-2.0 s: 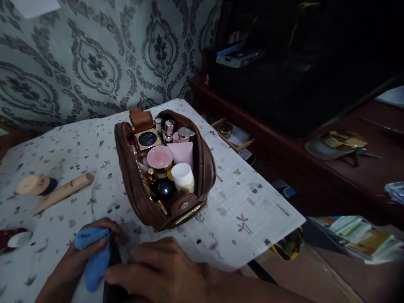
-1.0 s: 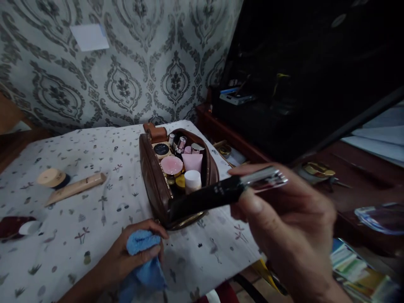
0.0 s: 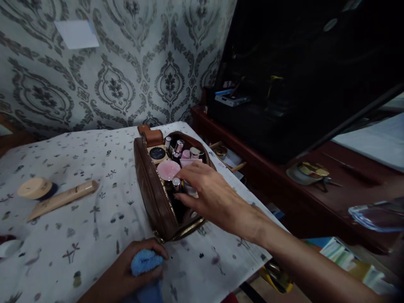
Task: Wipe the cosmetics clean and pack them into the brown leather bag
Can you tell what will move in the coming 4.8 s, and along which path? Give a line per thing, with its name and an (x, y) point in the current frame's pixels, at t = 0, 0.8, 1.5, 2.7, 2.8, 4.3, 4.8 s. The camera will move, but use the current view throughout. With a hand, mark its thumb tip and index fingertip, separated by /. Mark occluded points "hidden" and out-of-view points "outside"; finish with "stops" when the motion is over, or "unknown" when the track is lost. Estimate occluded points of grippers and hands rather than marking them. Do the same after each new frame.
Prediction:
blue cloth: (147, 271) (148, 270) (148, 266) (146, 272) (145, 274) hidden (190, 188)
right hand: (180, 191)/(173, 183) (190, 177)/(186, 177) (185, 177)/(184, 179) (175, 176)/(181, 181) (174, 182)/(181, 183) (203, 202)/(190, 204) (211, 203)/(202, 203)

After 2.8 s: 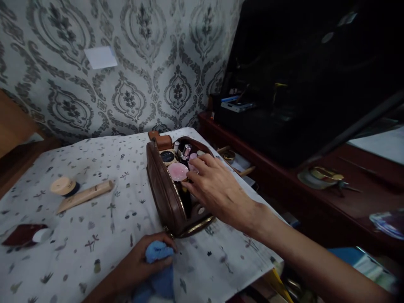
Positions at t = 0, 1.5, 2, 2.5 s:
blue cloth: (158, 265) hidden (198, 186) (157, 139)
cream bottle with white cap: hidden (209, 190) (218, 189) (220, 189)
right hand: (184, 181)/(190, 183) (210, 199)/(199, 201) (218, 201)/(210, 200) (216, 201)/(198, 194)

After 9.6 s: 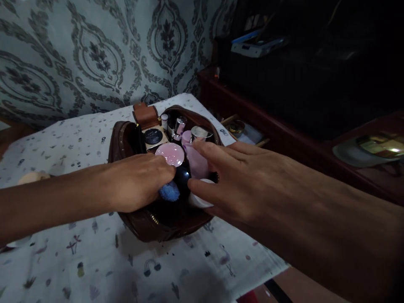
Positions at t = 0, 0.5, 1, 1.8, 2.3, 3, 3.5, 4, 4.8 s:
blue cloth: (169, 191) (162, 196) (154, 202) (164, 184) (170, 173) (44, 171) (17, 226) (3, 205) (15, 201)
beige jar with navy lid: (33, 178) (33, 178) (33, 178) (33, 178) (33, 178) (33, 178) (33, 178) (47, 180) (66, 174)
cream bottle with white cap: (201, 195) (201, 195) (201, 195) (198, 197) (182, 208) stops

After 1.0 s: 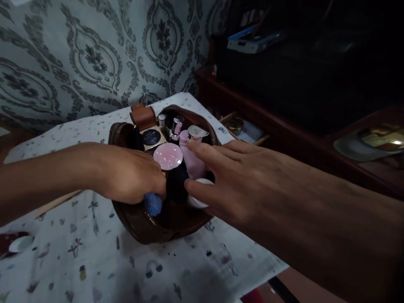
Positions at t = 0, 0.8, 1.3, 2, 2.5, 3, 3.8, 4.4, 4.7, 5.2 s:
blue cloth: (153, 204) (162, 185) (168, 174) (36, 177) (17, 231) (4, 211) (16, 206) (67, 241) (58, 255) (51, 264)
beige jar with navy lid: (34, 184) (34, 184) (34, 184) (34, 184) (34, 184) (47, 184) (66, 177) (115, 200) (109, 214) (93, 222)
cream bottle with white cap: (199, 195) (197, 197) (181, 208) stops
right hand: (202, 193)/(200, 194) (191, 204)/(187, 190) (203, 204)/(175, 202) (198, 212)/(182, 227) (184, 213)/(201, 230) (157, 232)/(164, 230) outside/(40, 289) (65, 244)/(91, 207) (72, 258)/(70, 223) (28, 293)/(64, 229)

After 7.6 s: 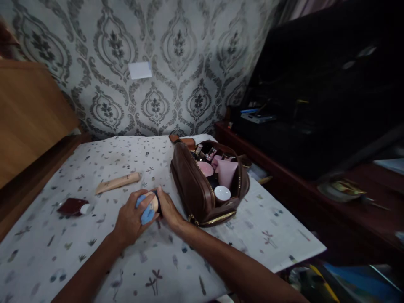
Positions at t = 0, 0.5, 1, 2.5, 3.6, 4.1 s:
blue cloth: (146, 210) (137, 207) hidden (132, 215) (140, 204) (145, 209)
beige jar with navy lid: (153, 202) (151, 199) (142, 199) (146, 200) (151, 200) (153, 202)
left hand: (154, 210)/(154, 194) (147, 195)/(146, 190) unknown
right hand: (160, 185)/(149, 200) (153, 195)/(150, 192) (143, 210)/(138, 189) (144, 200)/(152, 194) (149, 190)/(149, 199) (151, 188)/(152, 200)

